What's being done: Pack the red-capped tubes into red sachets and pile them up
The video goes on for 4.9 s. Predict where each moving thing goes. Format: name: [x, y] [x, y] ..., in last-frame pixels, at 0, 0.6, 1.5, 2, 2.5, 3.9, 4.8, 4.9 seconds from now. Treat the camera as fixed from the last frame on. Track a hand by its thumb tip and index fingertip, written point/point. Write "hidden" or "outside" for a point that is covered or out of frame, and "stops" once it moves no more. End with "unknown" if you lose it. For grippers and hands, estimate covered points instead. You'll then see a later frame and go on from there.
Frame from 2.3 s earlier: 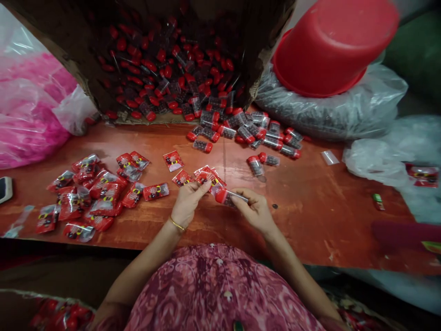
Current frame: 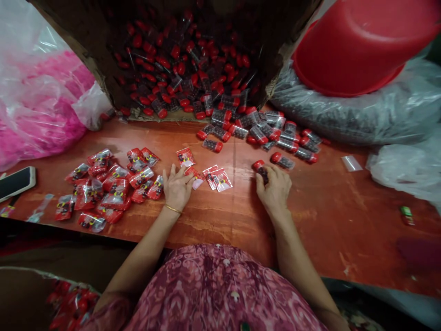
red-capped tube: [261, 170] [264, 171] [263, 169] [239, 197] [235, 195] hidden hidden hidden
red-capped tube: [283, 162] [283, 162] [283, 162] [283, 162] [283, 162] [283, 162] [264, 172] [263, 172]
red sachet: [196, 178] [209, 174] [212, 171] [220, 178] [222, 183] [188, 182] [164, 176] [164, 176]
left hand: [196, 179]/[197, 176] [204, 177]/[206, 171] [217, 169]/[213, 174] [220, 175]/[218, 182] [228, 179]/[225, 184] [193, 176]/[196, 183] [201, 176]/[196, 172] [199, 176]/[198, 173]
right hand: [258, 175]/[260, 166] [217, 179]/[214, 177] [260, 173]/[265, 164] [243, 199]/[236, 197] [241, 195]/[234, 192] [223, 186]/[228, 182] [262, 177]/[267, 169] [261, 178]/[265, 169]

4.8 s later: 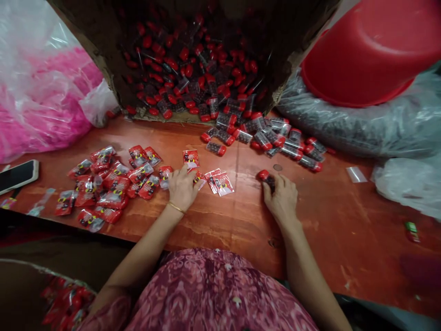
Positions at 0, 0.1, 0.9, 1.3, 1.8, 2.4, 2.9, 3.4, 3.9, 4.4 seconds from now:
red-capped tube: [267, 178] [266, 179] [271, 180] [271, 180] [269, 180] [235, 206] [232, 200] [229, 188] hidden hidden
red sachet: [197, 178] [196, 178] [213, 182] [219, 181] [208, 175] [215, 179] [221, 182] [219, 177] [202, 185] [141, 173]
left hand: [202, 179]/[198, 174] [200, 178]/[200, 175] [210, 187]/[210, 181] [226, 185]/[221, 186] [217, 171]/[214, 176] [222, 183]/[220, 183] [230, 187]/[224, 182] [228, 181]/[228, 187] [207, 182]/[206, 187] [152, 174]/[144, 178]
right hand: [264, 183]/[269, 175] [263, 184]/[268, 175] [222, 183]/[217, 189] [226, 184]/[220, 190] [270, 187]/[267, 181] [242, 200]/[232, 203] [239, 200]/[230, 195] [234, 189]/[232, 190] [216, 192]/[219, 195] [216, 152]/[215, 144]

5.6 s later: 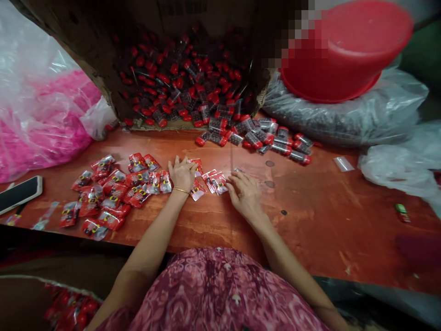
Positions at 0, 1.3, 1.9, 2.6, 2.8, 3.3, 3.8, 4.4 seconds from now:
red-capped tube: [238, 173] [243, 174] [243, 174] [243, 174] [243, 174] [243, 172] [254, 186] [252, 181]
red sachet: [212, 181] [215, 182] [218, 182] [222, 177] [220, 178] [218, 175] stops
left hand: [196, 164]/[196, 165] [209, 179]/[207, 177] [218, 180]/[220, 181] [219, 174]/[215, 172] [227, 182]/[224, 186] [222, 175]/[217, 178] [217, 173]/[213, 177] [218, 174]/[213, 179]
right hand: [228, 184]/[227, 179] [220, 183]/[222, 180] [225, 183]/[224, 179] [227, 179]/[227, 189] [228, 180]/[229, 193] [236, 172]/[236, 169] [267, 185]/[266, 191] [250, 184]/[255, 182]

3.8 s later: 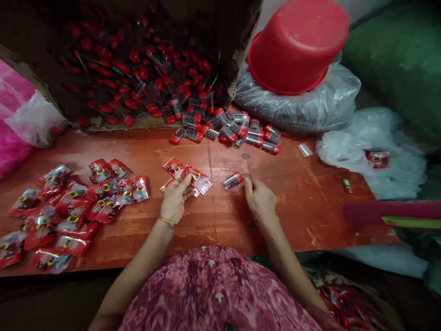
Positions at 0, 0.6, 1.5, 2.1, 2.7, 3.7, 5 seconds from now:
red-capped tube: [233, 180] [231, 176] [219, 194] [220, 196] [219, 199] [216, 197] [207, 189]
red sachet: [192, 176] [192, 176] [195, 182] [196, 184] [197, 184] [200, 187] [186, 183]
left hand: [194, 175]/[191, 178] [195, 176]/[191, 180] [199, 179]/[196, 184] [200, 179]/[198, 183] [198, 179]/[199, 183] [200, 182]/[201, 184] [195, 180]/[197, 183]
right hand: [244, 178]/[244, 184] [229, 180]/[233, 176] [227, 195]/[215, 192] [228, 199]/[215, 197] [229, 201]/[216, 199] [225, 200]/[213, 197] [209, 193]/[209, 194]

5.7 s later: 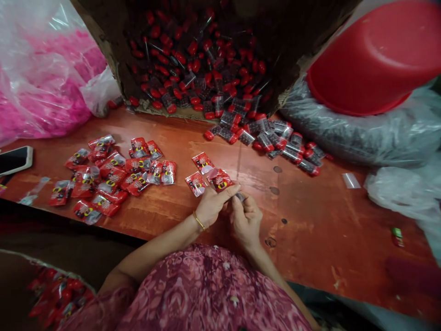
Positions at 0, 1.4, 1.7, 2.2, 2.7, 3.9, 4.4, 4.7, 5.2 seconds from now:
red-capped tube: hidden [253, 169] [254, 180] [257, 173] [257, 173] [250, 195] [242, 197] [242, 195] [234, 188]
red-capped tube: hidden [256, 162] [258, 172] [272, 194] stops
red sachet: [223, 182] [116, 166] stops
red sachet: hidden [217, 182] [220, 180] [219, 176] [230, 181] [225, 180] [223, 179] [225, 182] [221, 179]
left hand: [240, 186]/[235, 194] [163, 164]/[175, 166] [230, 187]/[229, 180] [218, 175]/[220, 174] [231, 185]/[228, 196] [228, 176]/[224, 184] [235, 185]/[232, 183] [240, 189]/[234, 189] [233, 187]/[229, 186]

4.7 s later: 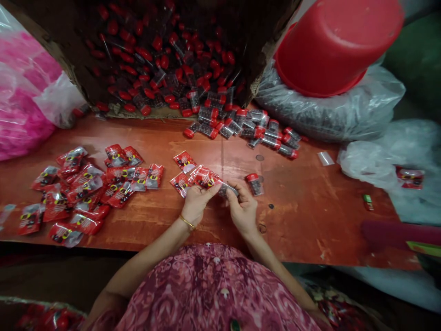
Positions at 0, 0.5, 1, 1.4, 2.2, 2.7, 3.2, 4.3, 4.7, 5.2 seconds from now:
red-capped tube: [227, 190] [217, 184] hidden hidden hidden hidden hidden hidden hidden hidden
red-capped tube: [254, 184] [254, 184] [254, 184] [254, 184] [249, 183] [251, 185] [251, 185] [234, 203] [227, 198] [214, 190]
red sachet: [209, 180] [204, 177] [201, 184] [171, 179] [140, 178] stops
red sachet: hidden hidden hidden hidden [205, 173] [207, 178] [213, 179] [214, 182] [212, 184] [202, 180]
left hand: [223, 185]/[218, 185] [216, 184]/[213, 183] [214, 187]/[213, 187] [186, 176]/[189, 182] [207, 175]/[208, 173] [206, 178]/[206, 168] [216, 179]/[214, 183] [215, 178]/[210, 184] [219, 181]/[215, 181] [218, 180]/[216, 181]
right hand: [227, 189]/[226, 184] [217, 187]/[216, 183] [215, 191]/[218, 190] [197, 183]/[197, 186] [247, 183]/[250, 178] [212, 176]/[210, 180] [221, 180]/[216, 187] [242, 199]/[231, 200] [233, 193]/[225, 194] [219, 187]/[216, 188]

